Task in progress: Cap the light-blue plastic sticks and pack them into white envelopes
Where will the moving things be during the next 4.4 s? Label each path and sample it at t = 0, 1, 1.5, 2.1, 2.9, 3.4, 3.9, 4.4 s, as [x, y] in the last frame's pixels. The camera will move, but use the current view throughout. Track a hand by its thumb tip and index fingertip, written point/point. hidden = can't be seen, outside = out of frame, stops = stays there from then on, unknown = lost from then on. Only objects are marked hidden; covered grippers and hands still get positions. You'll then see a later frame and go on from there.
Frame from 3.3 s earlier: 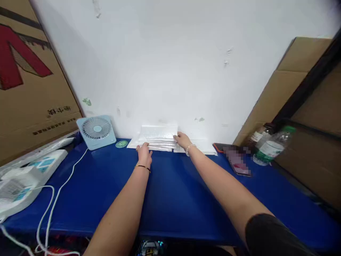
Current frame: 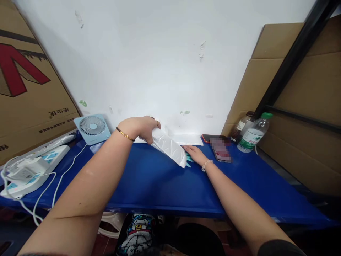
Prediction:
white padded envelope: [169, 148] [127, 137] [128, 148] [129, 158] stops
left hand: [147, 117]/[146, 114] [102, 136]/[108, 120] unknown
right hand: [184, 147]/[181, 148] [179, 166]/[174, 158] [182, 159]/[179, 156] [184, 158]/[184, 157] [182, 162]/[183, 160] [188, 151]/[190, 152] [187, 150]/[187, 150] [182, 142]/[182, 145]

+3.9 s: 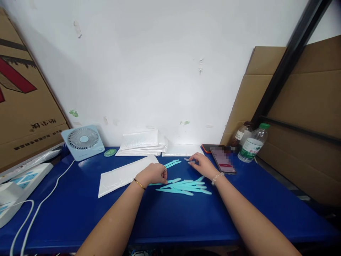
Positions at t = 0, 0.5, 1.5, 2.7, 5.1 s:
left hand: [166, 182]/[165, 180] [178, 169]/[176, 170] [176, 169]/[175, 171] [180, 171]/[177, 175] unknown
right hand: [191, 163]/[190, 163] [187, 155]/[186, 158] [186, 163]/[185, 164] [191, 170]/[193, 170] [202, 183]/[200, 182]

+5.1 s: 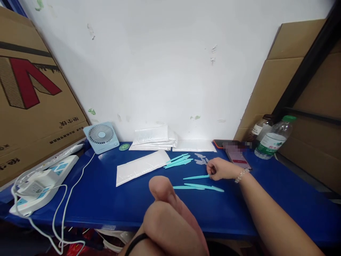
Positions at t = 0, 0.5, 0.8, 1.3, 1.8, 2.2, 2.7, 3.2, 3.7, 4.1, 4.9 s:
light-blue plastic stick: [196, 177] [196, 168] [196, 166] [191, 162] [186, 164] hidden hidden hidden hidden hidden hidden
light-blue plastic stick: [205, 187] [205, 187] [205, 187] [205, 187] [205, 187] [194, 172] hidden hidden hidden hidden hidden
light-blue plastic stick: [186, 188] [186, 188] [186, 188] [186, 188] [186, 188] [186, 188] [187, 189] [187, 166] [186, 173] [186, 172] [188, 159]
right hand: [213, 177]/[211, 177] [211, 172]/[211, 171] [211, 171]/[212, 169] [200, 163]/[201, 163] [212, 180]/[211, 175] [205, 174]/[206, 174] [208, 158]/[208, 159] [199, 165]/[200, 166] [205, 158]/[204, 159] [200, 162]/[199, 164] [201, 152]/[201, 152]

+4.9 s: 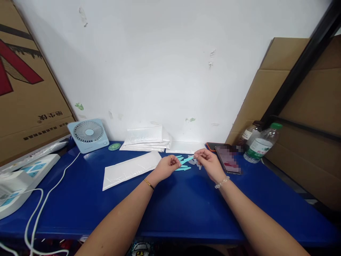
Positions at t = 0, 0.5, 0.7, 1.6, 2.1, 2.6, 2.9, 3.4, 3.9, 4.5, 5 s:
light-blue plastic stick: [182, 162] [182, 163] [185, 173] [182, 182] stops
light-blue plastic stick: hidden hidden hidden [180, 169] [181, 163] [182, 165] [182, 180] [182, 185] stops
light-blue plastic stick: hidden hidden hidden hidden hidden hidden hidden [178, 168] [181, 165] [183, 176] [181, 179]
left hand: [182, 164]/[179, 165] [182, 166]/[179, 166] [185, 175]/[182, 175] [176, 170]/[176, 170] [180, 166]/[178, 167] [182, 167]/[179, 169] [181, 175]/[179, 175] [172, 168]/[172, 169] [174, 166]/[174, 168] [182, 176]/[180, 176] [172, 166]/[172, 165]
right hand: [195, 155]/[195, 155] [192, 159]/[193, 158] [196, 158]/[195, 158] [198, 157]/[197, 153] [199, 152]/[199, 152] [194, 157]/[193, 157] [205, 157]/[204, 157] [207, 169]/[209, 168] [198, 165]/[198, 166] [196, 171]/[195, 172] [202, 163]/[203, 163]

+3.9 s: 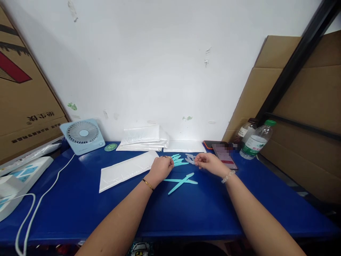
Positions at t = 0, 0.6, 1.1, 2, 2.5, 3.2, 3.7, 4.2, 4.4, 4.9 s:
light-blue plastic stick: [178, 164] [181, 175] [179, 177] [179, 177] [179, 177] hidden hidden hidden hidden hidden
light-blue plastic stick: hidden hidden hidden [176, 159] [179, 160] [184, 166] [188, 185] [188, 185] [188, 185] hidden
light-blue plastic stick: hidden hidden hidden hidden hidden hidden hidden [178, 163] [179, 160] [177, 173]
left hand: [172, 165]/[172, 167] [180, 174]/[178, 175] [170, 165]/[170, 164] [177, 160]/[175, 166] [178, 161]/[176, 166] [182, 169]/[181, 171] [176, 171]/[177, 168] [175, 162]/[175, 166] [176, 160]/[175, 165] [181, 167]/[178, 171]
right hand: [196, 164]/[196, 164] [193, 169]/[193, 171] [199, 161]/[200, 162] [197, 153]/[195, 153] [196, 153]/[194, 155] [193, 155]/[192, 159] [194, 161]/[195, 162] [194, 152]/[193, 151] [194, 153]/[193, 151] [189, 160]/[189, 161]

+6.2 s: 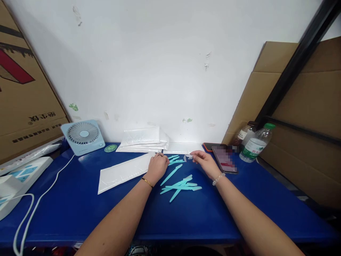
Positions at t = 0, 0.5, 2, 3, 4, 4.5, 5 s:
light-blue plastic stick: [174, 162] [176, 160] [176, 176] hidden hidden hidden hidden
left hand: [168, 161]/[168, 164] [171, 161]/[169, 166] [169, 166]/[168, 167] [176, 168]/[174, 170] [168, 161]/[168, 162] stops
right hand: [193, 156]/[190, 154] [192, 156]/[192, 155] [190, 166]/[188, 167] [187, 170]/[187, 166] [194, 157]/[192, 157] [194, 158]/[195, 157] [192, 160]/[191, 158]

